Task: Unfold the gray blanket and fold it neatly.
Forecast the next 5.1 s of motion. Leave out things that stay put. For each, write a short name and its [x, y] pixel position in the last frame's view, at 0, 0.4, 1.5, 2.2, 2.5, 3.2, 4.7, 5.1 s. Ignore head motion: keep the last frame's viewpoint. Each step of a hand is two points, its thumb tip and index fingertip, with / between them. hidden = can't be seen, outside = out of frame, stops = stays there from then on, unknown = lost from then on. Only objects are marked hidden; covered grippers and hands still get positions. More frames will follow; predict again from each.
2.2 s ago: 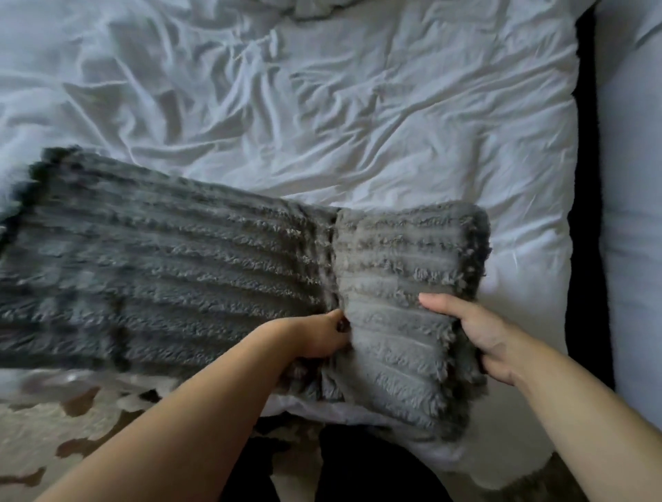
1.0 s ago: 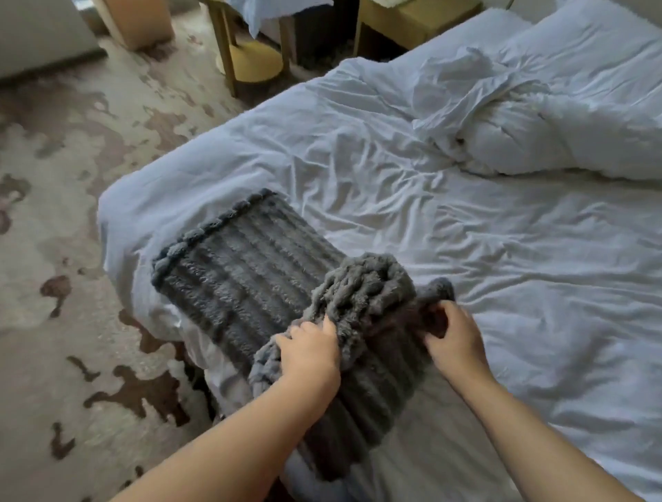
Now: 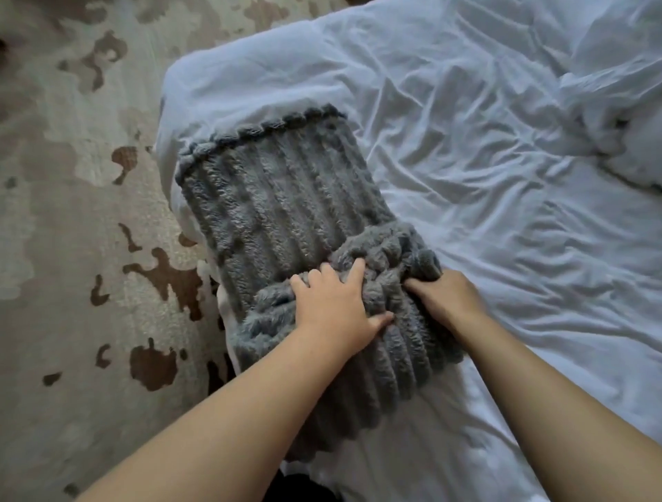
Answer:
gray ribbed plush blanket: [316, 269] [321, 262] [259, 167] [244, 158] [256, 175] [266, 178] [238, 145] [258, 150]
left hand: [390, 310]/[357, 257] [368, 285]/[358, 256] [256, 152]/[262, 157] [197, 114]/[200, 99] [212, 149]/[219, 143] [222, 145]/[225, 138] [189, 123]/[191, 118] [280, 81]/[291, 61]
right hand: [400, 279]/[413, 284] [432, 283]/[470, 279] [250, 110]/[349, 112] [261, 81]/[285, 77] [285, 116]/[299, 98] [289, 122]/[300, 113] [275, 141]/[319, 139] [313, 144]/[329, 158]

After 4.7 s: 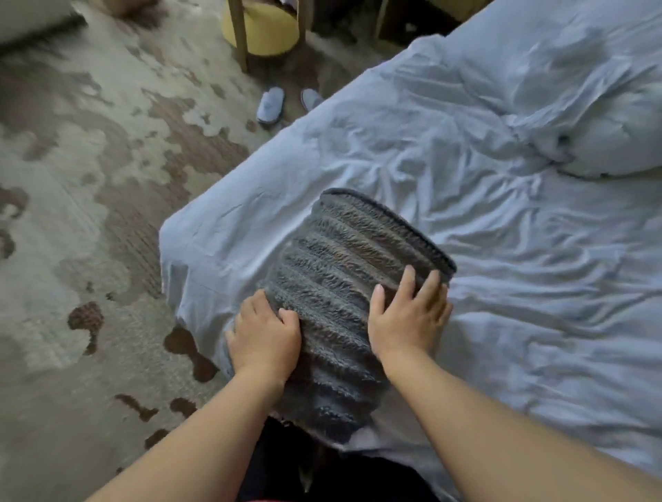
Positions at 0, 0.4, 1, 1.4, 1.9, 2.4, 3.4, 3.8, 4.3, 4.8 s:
gray ribbed plush blanket: [339, 305] [365, 305] [340, 285] [344, 287] [344, 289] [342, 288] [322, 273] [335, 286] [338, 286] [343, 299]
left hand: [281, 307]/[266, 295] [366, 238]/[355, 211] [348, 236]/[337, 225] [349, 243]/[341, 229] [348, 249]/[343, 231] [349, 249]/[340, 233] [375, 222]/[408, 227] [398, 282]/[426, 282] [400, 280]/[431, 282] [382, 289]/[407, 292]
right hand: [379, 289]/[410, 268] [413, 277]/[422, 279] [388, 267]/[412, 286] [386, 269]/[411, 287] [382, 274]/[406, 290] [384, 272]/[409, 289] [358, 365]/[367, 397] [359, 360]/[369, 398] [363, 350]/[349, 398] [338, 350]/[330, 388]

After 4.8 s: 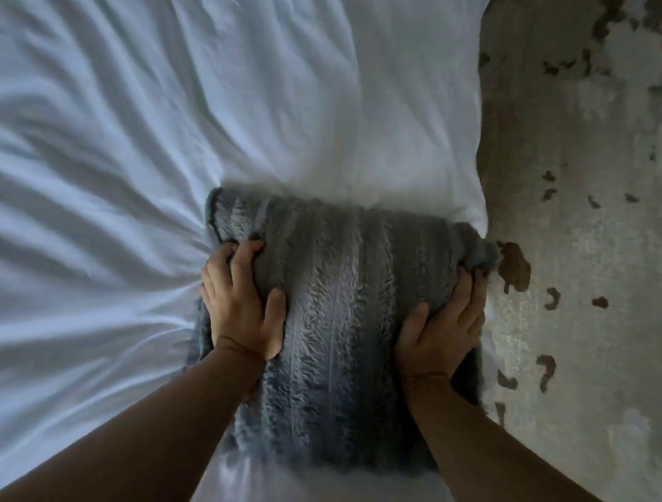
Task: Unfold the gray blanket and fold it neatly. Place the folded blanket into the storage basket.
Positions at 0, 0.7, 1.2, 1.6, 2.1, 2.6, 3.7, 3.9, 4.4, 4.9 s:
gray ribbed plush blanket: [339, 331] [338, 325] [340, 306] [348, 325] [358, 363] [373, 356] hidden hidden hidden hidden
left hand: [281, 281]/[257, 238] [279, 262]/[260, 226] [287, 252]/[263, 230] [270, 263]/[252, 231] [263, 292]/[237, 289] [285, 284]/[265, 293] unknown
right hand: [419, 291]/[456, 269] [424, 277]/[457, 254] [422, 258]/[445, 246] [432, 264]/[454, 250] [463, 302]/[522, 269] [477, 287]/[446, 292] unknown

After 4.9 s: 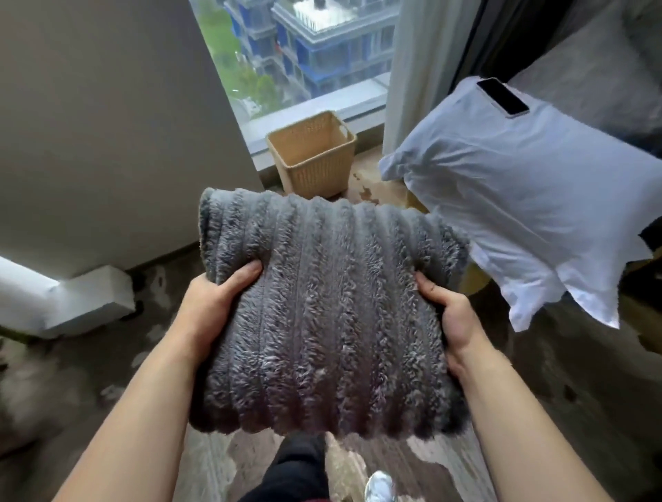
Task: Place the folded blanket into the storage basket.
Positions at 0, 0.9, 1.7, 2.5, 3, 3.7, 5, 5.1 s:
gray ribbed plush blanket: [331, 316] [340, 72] [311, 50] [313, 124] [315, 161] [309, 153] [310, 162] [312, 167]
left hand: [257, 267]/[259, 266] [303, 36]/[302, 54] [280, 30]/[283, 52] [289, 114]/[289, 136] [294, 152]/[291, 165] [312, 163]/[297, 149] [302, 159]/[287, 173] [304, 164]/[289, 178]
right hand: [412, 280]/[396, 274] [378, 45]/[374, 68] [332, 25]/[334, 44] [321, 103]/[326, 117] [323, 146]/[331, 152] [328, 157]/[311, 143] [317, 154]/[332, 155] [321, 161]/[334, 159]

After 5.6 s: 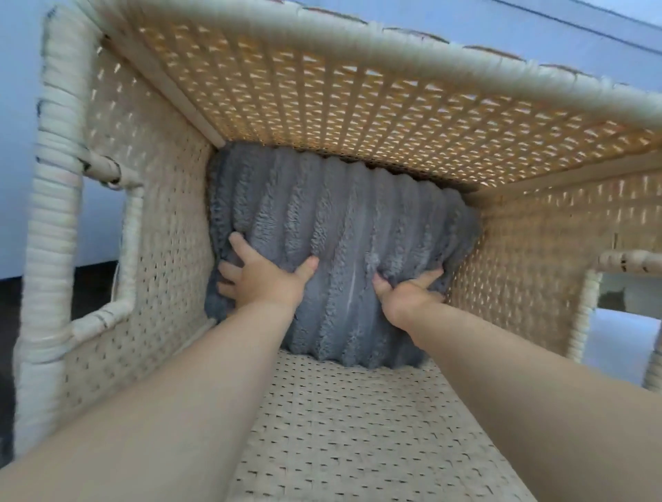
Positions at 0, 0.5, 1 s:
left hand: [314, 256]/[230, 235] [293, 317]/[305, 168] [300, 291]/[305, 173]
right hand: [374, 271]/[428, 264] [386, 313]/[417, 183] [372, 290]/[395, 184]

